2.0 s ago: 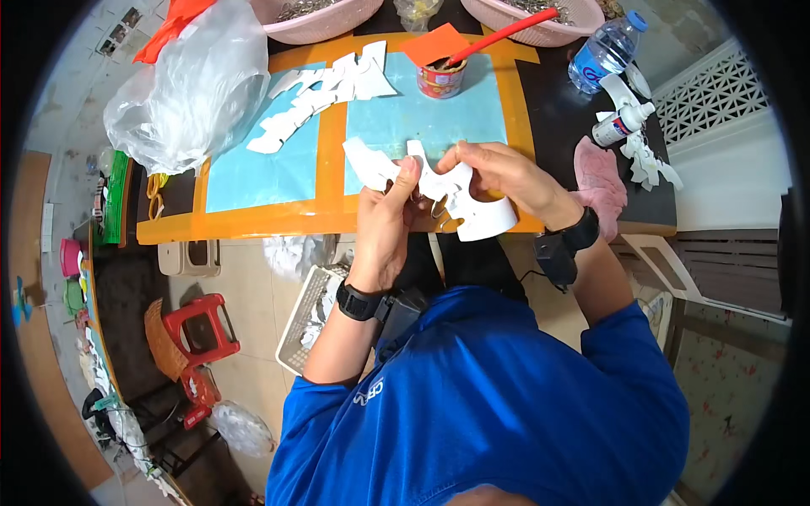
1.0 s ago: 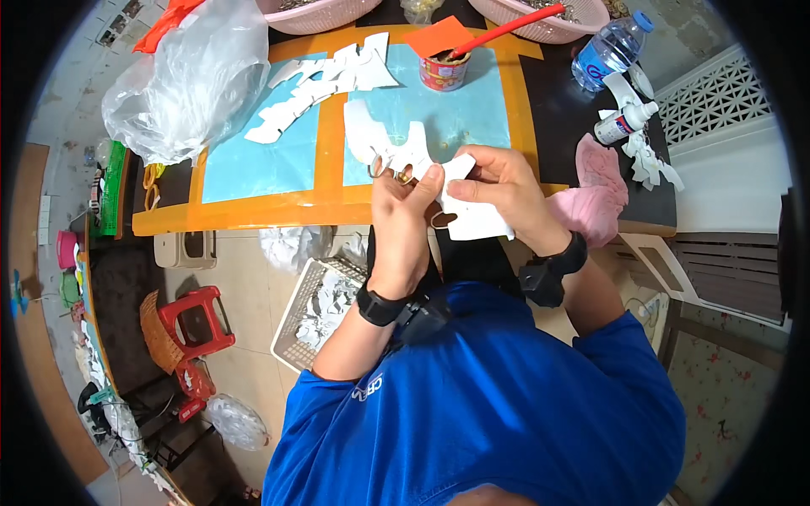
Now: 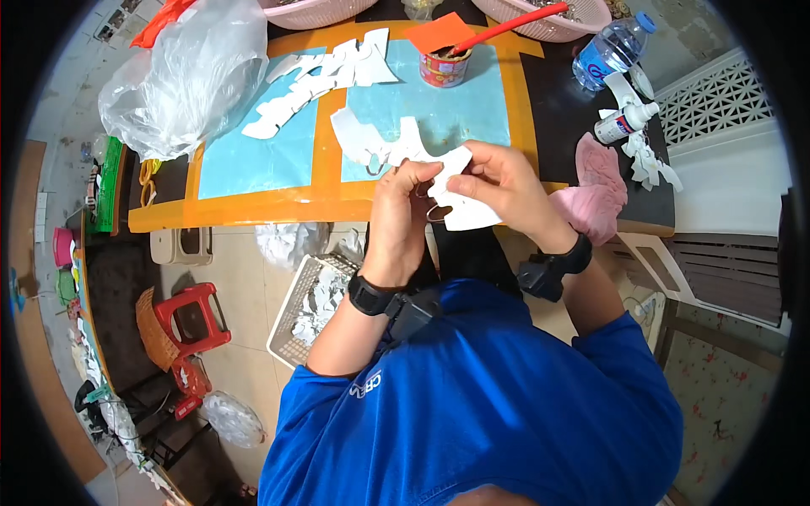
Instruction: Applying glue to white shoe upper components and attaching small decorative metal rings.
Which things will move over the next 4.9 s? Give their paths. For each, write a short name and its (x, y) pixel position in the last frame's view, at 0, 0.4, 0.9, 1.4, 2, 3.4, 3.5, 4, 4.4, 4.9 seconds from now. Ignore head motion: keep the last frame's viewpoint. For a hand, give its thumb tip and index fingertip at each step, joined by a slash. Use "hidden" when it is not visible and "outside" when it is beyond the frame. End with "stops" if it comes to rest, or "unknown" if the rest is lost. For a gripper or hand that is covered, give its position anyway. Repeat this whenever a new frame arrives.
white shoe upper piece with metal rings: (427, 161) (430, 157) (419, 153) (447, 92) (461, 113) (451, 79) (442, 85) (423, 108) stops
red-handled glue brush: (506, 28) (506, 28) (506, 28) (501, 26) (552, 25) (651, 8) (627, 50) (598, 128) (582, 150) (581, 157)
left hand: (431, 157)/(436, 162) (424, 160)/(420, 153) (424, 167)/(414, 149) (452, 108)/(447, 86) (447, 107)/(454, 88) (442, 86)/(433, 59) (433, 89)/(421, 67) (427, 120)/(430, 112) (432, 120)/(431, 105) (432, 117)/(434, 104)
right hand: (446, 183)/(444, 174) (454, 173)/(442, 167) (474, 156)/(464, 117) (484, 30)/(479, 28) (551, 15)/(540, 15) (721, 69)/(694, 35) (699, 91)/(673, 60) (645, 140)/(626, 118) (598, 159)/(599, 145) (592, 162)/(594, 151)

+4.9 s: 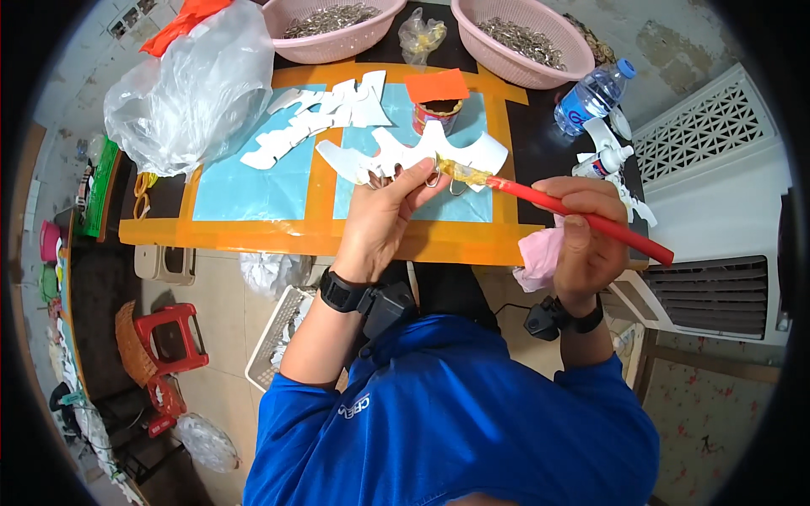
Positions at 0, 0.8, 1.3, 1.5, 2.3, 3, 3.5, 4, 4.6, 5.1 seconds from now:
white shoe upper piece with metal rings: (415, 156) (410, 157) (386, 181) (387, 181) (399, 186) (396, 198) (402, 200) (402, 193) (409, 202) (416, 199)
red-handled glue brush: (554, 205) (578, 148) (539, 79) (510, 71) (500, 82) stops
left hand: (423, 163)/(426, 150) (419, 165)/(421, 154) (391, 190)/(393, 179) (391, 190)/(396, 181) (419, 191)/(405, 175) (418, 203)/(403, 184) (414, 208)/(409, 195) (414, 202)/(416, 202) (426, 209)/(420, 208) (426, 210)/(421, 197)
right hand: (565, 207)/(567, 198) (649, 158)/(619, 142) (552, 68)/(544, 62) (500, 64)/(498, 62) (431, 194)/(443, 189) (437, 201)/(447, 195) (437, 207)/(449, 202) (438, 222)/(428, 209) (450, 220)/(449, 214) (451, 226)/(444, 216)

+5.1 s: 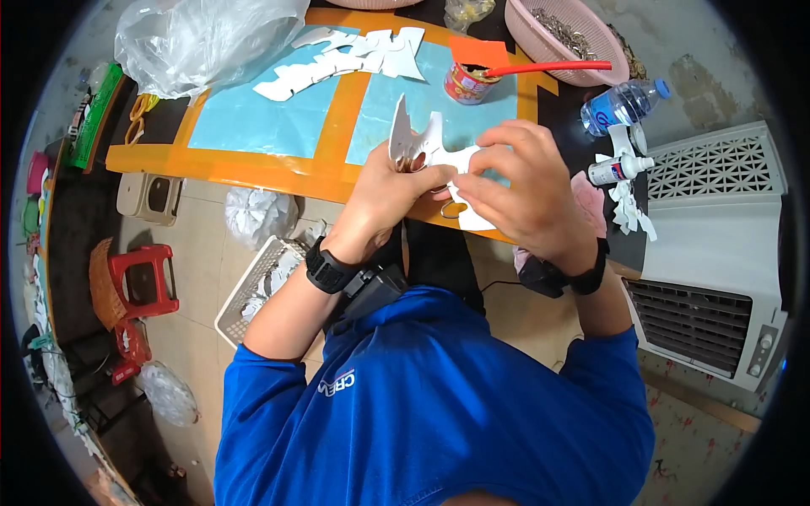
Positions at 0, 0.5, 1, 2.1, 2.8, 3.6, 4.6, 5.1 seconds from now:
white shoe upper piece with metal rings: (442, 157) (436, 159) (428, 155) (436, 158) (426, 132) (433, 171) (440, 192) (443, 200)
left hand: (448, 171)/(444, 157) (448, 169)/(444, 166) (440, 169)/(438, 152) (452, 189)/(415, 121) (437, 173)/(412, 134) (416, 166)/(398, 131) (432, 179)/(422, 152) (429, 185)/(425, 161)
right hand: (475, 191)/(472, 179) (471, 201)/(470, 187) (478, 209)/(469, 190) (445, 165)/(452, 133) (447, 151)/(460, 127) (470, 141)/(462, 134) (456, 182)/(461, 175) (466, 210)/(462, 198)

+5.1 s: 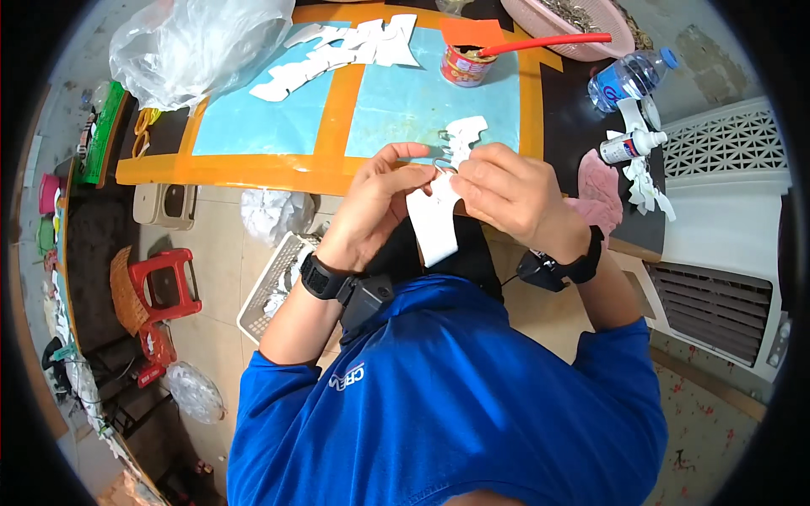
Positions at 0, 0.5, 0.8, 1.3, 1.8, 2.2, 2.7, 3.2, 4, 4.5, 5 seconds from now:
white shoe upper piece with metal rings: (445, 187) (453, 173) (475, 146) (477, 135) (474, 158) (473, 162) (471, 163) (472, 150) (447, 135) (447, 134) (436, 139)
left hand: (430, 172)/(426, 148) (443, 177)/(428, 146) (456, 173)/(428, 125) (450, 181)/(412, 123) (456, 185)/(427, 124) (453, 197)/(435, 134) (458, 177)/(443, 118) (455, 168)/(448, 144) (454, 166)/(430, 131) (448, 164)/(434, 138) (450, 167)/(430, 142)
right hand: (470, 195)/(464, 184) (483, 210)/(467, 184) (510, 154)/(503, 120) (462, 168)/(484, 112) (478, 171)/(477, 132) (471, 184)/(485, 120) (478, 174)/(491, 102) (484, 166)/(487, 94) (469, 156)/(462, 93) (469, 171)/(465, 84) (462, 149)/(458, 86)

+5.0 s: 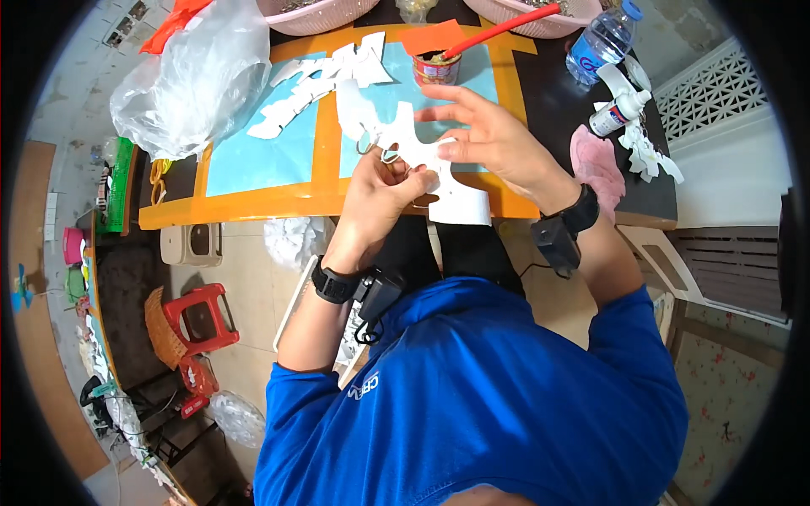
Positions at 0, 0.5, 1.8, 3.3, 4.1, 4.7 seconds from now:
left hand: (433, 172)/(413, 151) (431, 167)/(400, 146) (426, 191)/(444, 159) (442, 179)/(433, 140) (429, 173)/(427, 133) (438, 156)/(439, 123)
right hand: (438, 152)/(427, 93) (431, 162)/(428, 122) (462, 134)/(459, 122) (470, 174)/(452, 160) (471, 181)/(448, 159) (474, 128)/(457, 114)

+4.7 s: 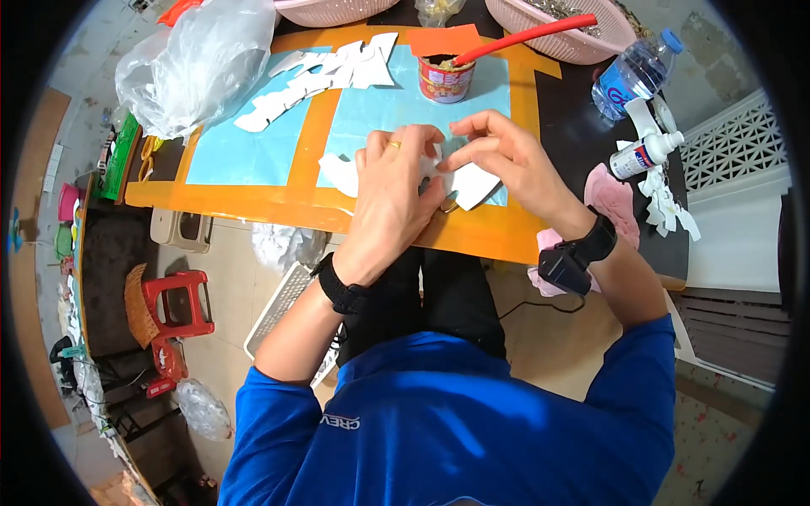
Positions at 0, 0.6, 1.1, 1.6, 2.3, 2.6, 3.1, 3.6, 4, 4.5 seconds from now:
white shoe upper piece with metal rings: (423, 170) (422, 176) (419, 175) (419, 175) (422, 174) (415, 175) (403, 175) (413, 175) (414, 165) (410, 172)
left hand: (432, 178)/(438, 139) (430, 190)/(455, 146) (435, 198)/(457, 146) (440, 196)/(453, 130) (418, 179)/(438, 102) (413, 175)/(436, 97) (420, 177)/(426, 89) (426, 180)/(423, 84) (425, 178)/(432, 83) (402, 191)/(422, 129)
right hand: (477, 150)/(461, 132) (494, 179)/(469, 157) (481, 211)/(461, 189) (498, 170)/(479, 158) (485, 172)/(477, 158) (456, 183)/(458, 177) (448, 184)/(446, 174) (466, 190)/(453, 177) (475, 195)/(452, 182) (465, 210)/(450, 186)

